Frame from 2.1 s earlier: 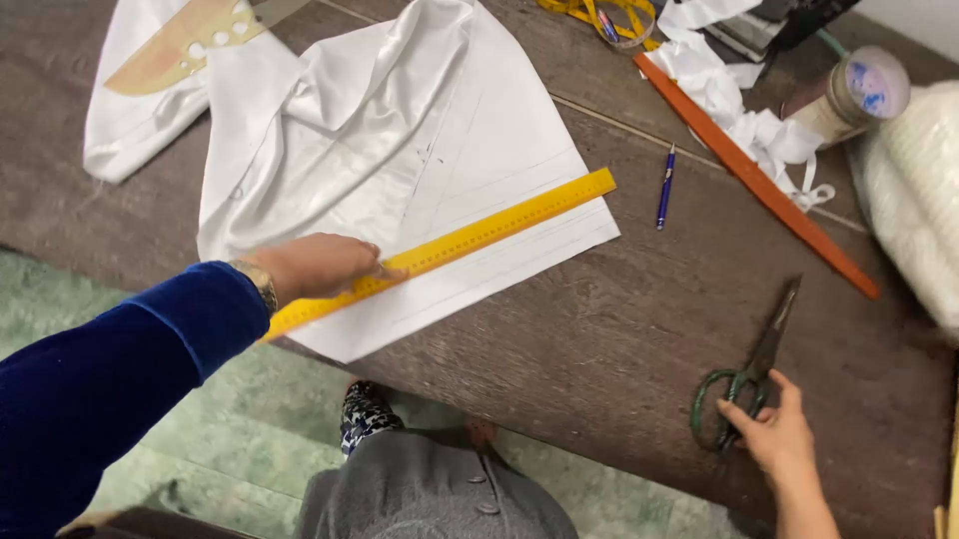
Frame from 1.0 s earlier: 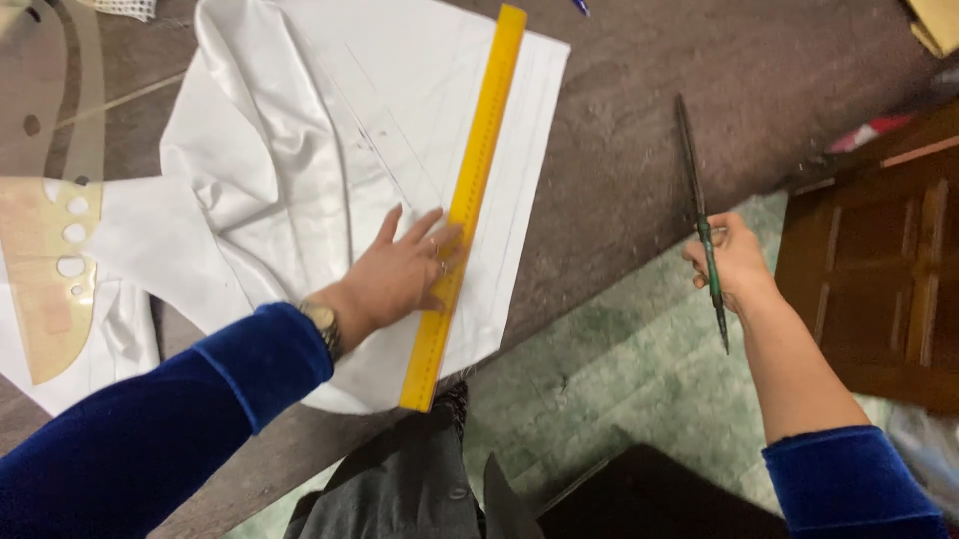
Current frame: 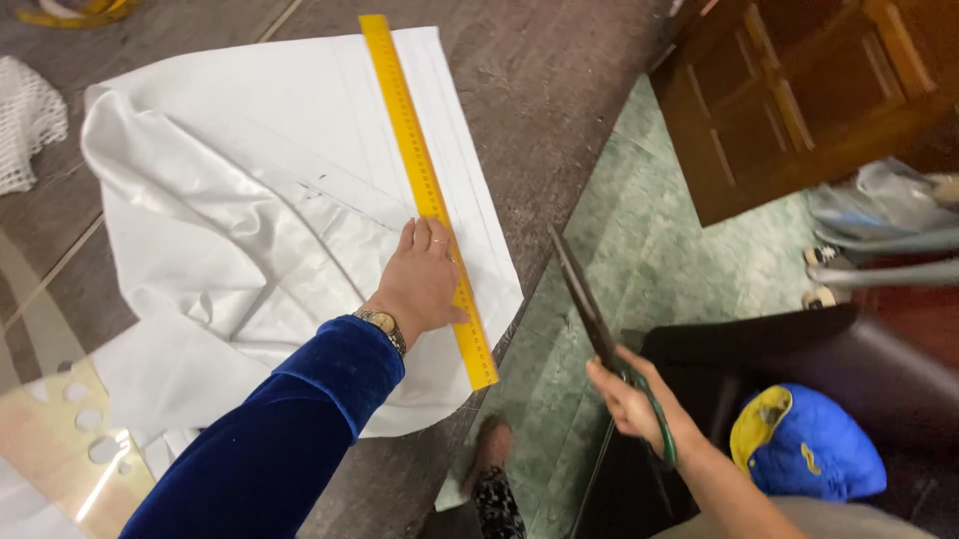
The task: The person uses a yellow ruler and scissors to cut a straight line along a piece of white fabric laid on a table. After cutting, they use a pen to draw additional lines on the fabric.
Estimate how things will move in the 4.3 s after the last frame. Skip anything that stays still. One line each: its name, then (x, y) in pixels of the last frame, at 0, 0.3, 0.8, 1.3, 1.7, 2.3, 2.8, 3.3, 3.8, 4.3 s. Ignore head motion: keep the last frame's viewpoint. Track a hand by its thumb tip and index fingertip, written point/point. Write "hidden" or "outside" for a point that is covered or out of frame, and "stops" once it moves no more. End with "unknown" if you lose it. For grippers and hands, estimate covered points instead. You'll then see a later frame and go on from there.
large scissors with green handles: (611, 356) (592, 410) (589, 444) (581, 482) (578, 480) (560, 470) (552, 472) (554, 469) stops
left hand: (469, 322)/(446, 259) (468, 327)/(447, 247) (468, 329)/(445, 252) (472, 326)/(450, 252) (470, 324)/(449, 250) (472, 325)/(449, 254) (474, 326)/(451, 255) (474, 326)/(453, 250) (474, 324)/(454, 244) (474, 322)/(452, 239)
right hand: (587, 360)/(592, 369) (571, 422)/(596, 450) (593, 446)/(574, 484) (602, 480)/(562, 524) (602, 467)/(558, 519) (550, 475)/(542, 512) (538, 474)/(537, 468) (541, 471)/(533, 511) (546, 469)/(538, 501) (543, 470)/(551, 513)

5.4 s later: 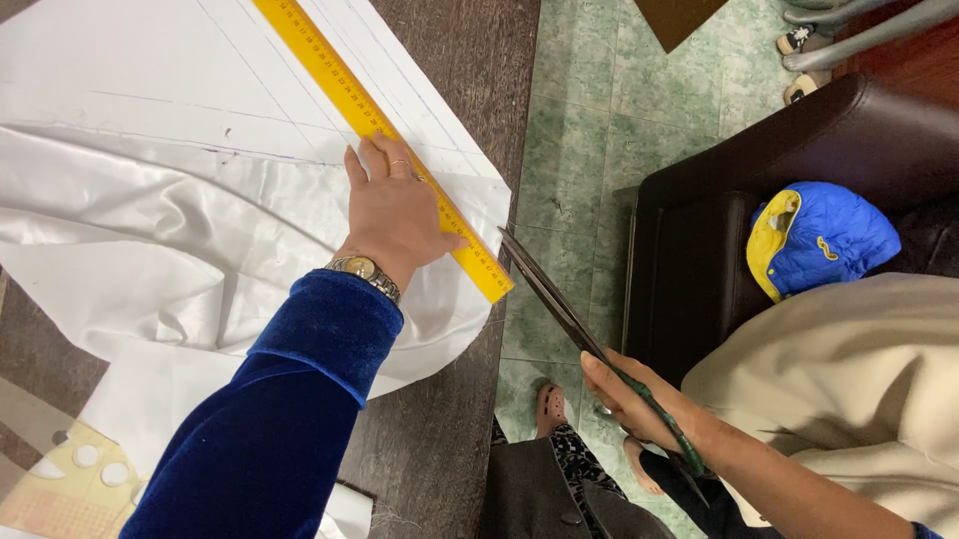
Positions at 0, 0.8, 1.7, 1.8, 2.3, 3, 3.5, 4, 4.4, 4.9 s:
large scissors with green handles: (590, 347) (589, 346) (585, 340) (584, 340) (583, 340) (578, 327) (578, 324) (569, 313) (571, 315) (569, 306)
left hand: (461, 241)/(402, 153) (459, 239)/(400, 154) (454, 242)/(411, 189) (455, 243)/(411, 188) (463, 244)/(403, 163) (455, 241)/(409, 188) (457, 240)/(410, 189) (457, 242)/(411, 186) (457, 240)/(411, 188) (466, 245)/(411, 176)
right hand: (582, 353)/(597, 396) (579, 354)/(594, 393) (578, 338)/(575, 325) (577, 329)/(573, 316) (570, 350)/(584, 381) (558, 332)/(560, 362) (561, 330)/(566, 365) (546, 311)/(556, 354) (554, 314)/(568, 362) (557, 312)/(597, 352)

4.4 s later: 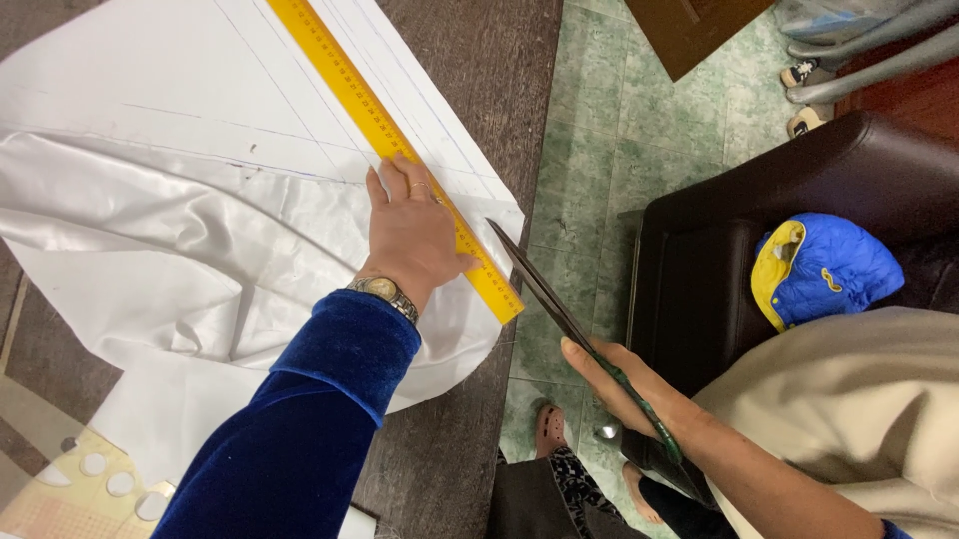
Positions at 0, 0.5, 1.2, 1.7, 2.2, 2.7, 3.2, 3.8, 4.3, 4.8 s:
large scissors with green handles: (578, 337) (577, 329) (574, 327) (573, 324) (566, 315) (567, 312) (557, 300) (559, 300) (554, 296) (546, 289)
right hand: (563, 336)/(574, 384) (566, 334)/(604, 376) (554, 334)/(565, 371) (558, 334)/(560, 372) (557, 317)/(553, 361) (561, 315)/(551, 351) (564, 284)/(558, 339) (548, 304)/(553, 346) (567, 284)/(559, 335) (529, 285)/(531, 325)

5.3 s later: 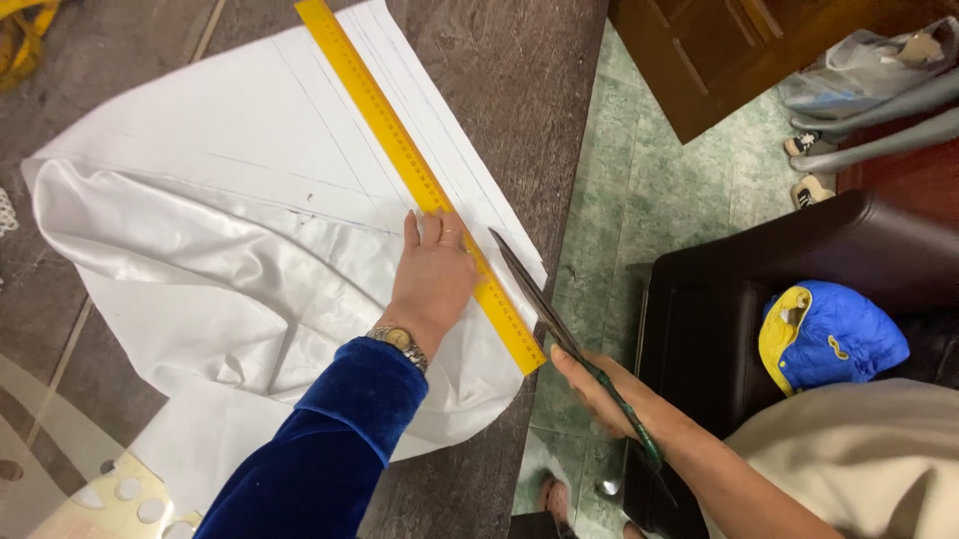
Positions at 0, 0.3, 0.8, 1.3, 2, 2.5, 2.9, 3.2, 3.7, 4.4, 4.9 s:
large scissors with green handles: (563, 338) (561, 336) (562, 334) (561, 329) (556, 327) (554, 318) (549, 313) (550, 314) (543, 302) (538, 289) (541, 291)
left hand: (472, 279)/(456, 249) (467, 266)/(449, 232) (472, 273)/(439, 227) (470, 272)/(436, 228) (469, 265)/(444, 224) (468, 263)/(443, 224) (466, 260)/(443, 223) stops
right hand: (551, 347)/(564, 392) (553, 344)/(554, 355) (554, 345)/(553, 385) (548, 335)/(568, 380) (543, 334)/(546, 347) (546, 326)/(535, 334) (529, 317)/(538, 328) (529, 314)/(531, 328) (526, 312)/(539, 311) (510, 285)/(520, 316) (524, 297)/(546, 350)

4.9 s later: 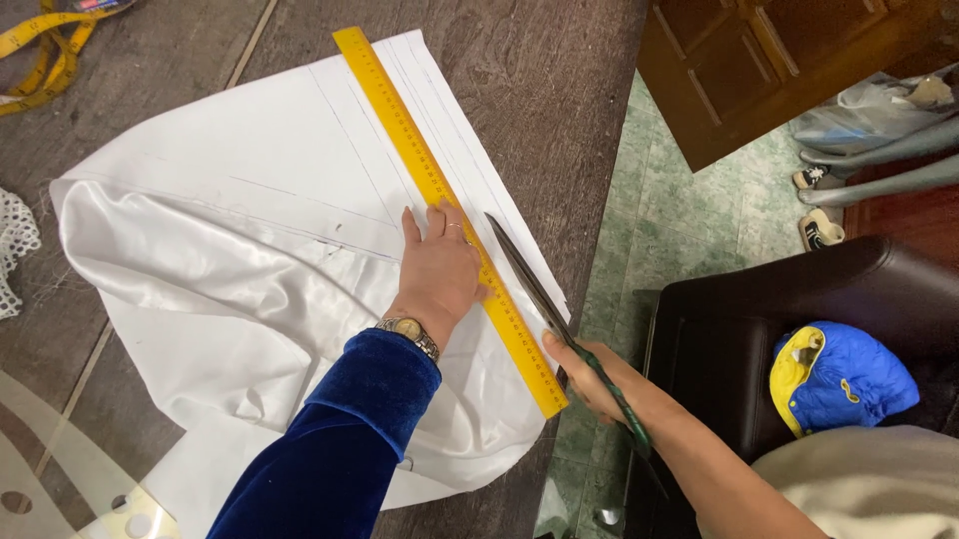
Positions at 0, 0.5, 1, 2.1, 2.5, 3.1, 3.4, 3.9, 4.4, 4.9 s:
large scissors with green handles: (560, 328) (552, 317) (547, 314) (544, 306) (544, 306) (538, 295) (541, 296) (533, 283) (531, 278) (524, 268)
left hand: (482, 287)/(464, 250) (471, 268)/(460, 238) (473, 266)/(460, 238) (476, 266)/(462, 239) (463, 256)/(458, 234) (470, 253)/(448, 214) stops
right hand: (544, 334)/(563, 388) (528, 315)/(560, 371) (524, 316)/(557, 369) (515, 307)/(538, 322) (526, 311)/(536, 335) (513, 294)/(534, 315) (522, 301)/(538, 319) (512, 282)/(526, 317) (506, 276)/(530, 336) (500, 267)/(513, 310)

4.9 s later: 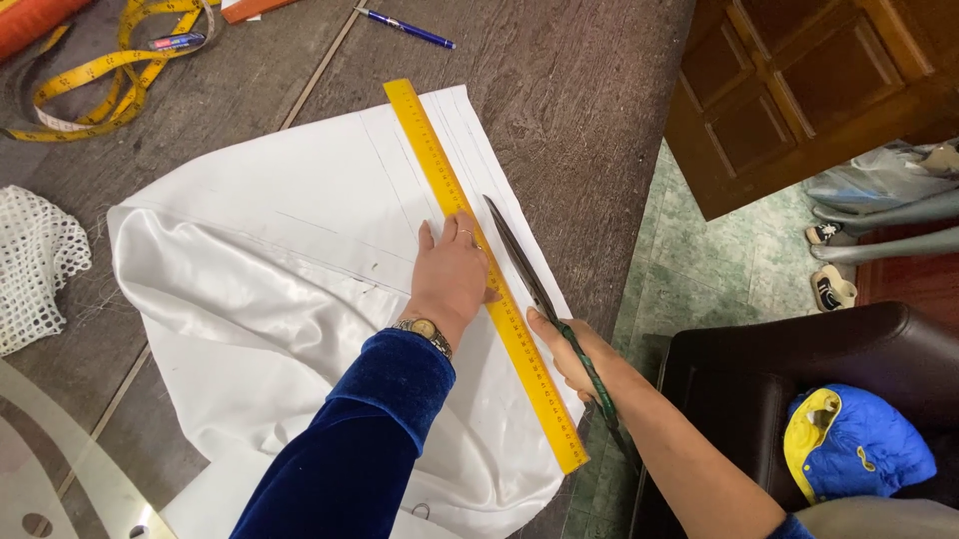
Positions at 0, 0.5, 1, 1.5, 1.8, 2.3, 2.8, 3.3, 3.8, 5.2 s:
large scissors with green handles: (548, 311) (549, 311) (544, 307) (540, 295) (534, 292) (535, 288) (526, 274) (529, 273) (521, 259) (513, 240)
left hand: (495, 294)/(476, 253) (482, 275)/(470, 242) (489, 286)/(466, 231) (490, 285)/(467, 232) (487, 285)/(464, 228) (487, 285)/(465, 230) (492, 288)/(469, 234) (467, 247)/(462, 217) (476, 254)/(453, 186) (477, 253)/(454, 193)
right hand: (526, 310)/(534, 352) (526, 305)/(554, 356) (517, 301)/(556, 352) (514, 290)/(552, 340) (508, 285)/(540, 336) (513, 282)/(549, 329) (499, 266)/(537, 317) (505, 266)/(542, 310) (495, 255)/(529, 301) (491, 238)/(518, 283)

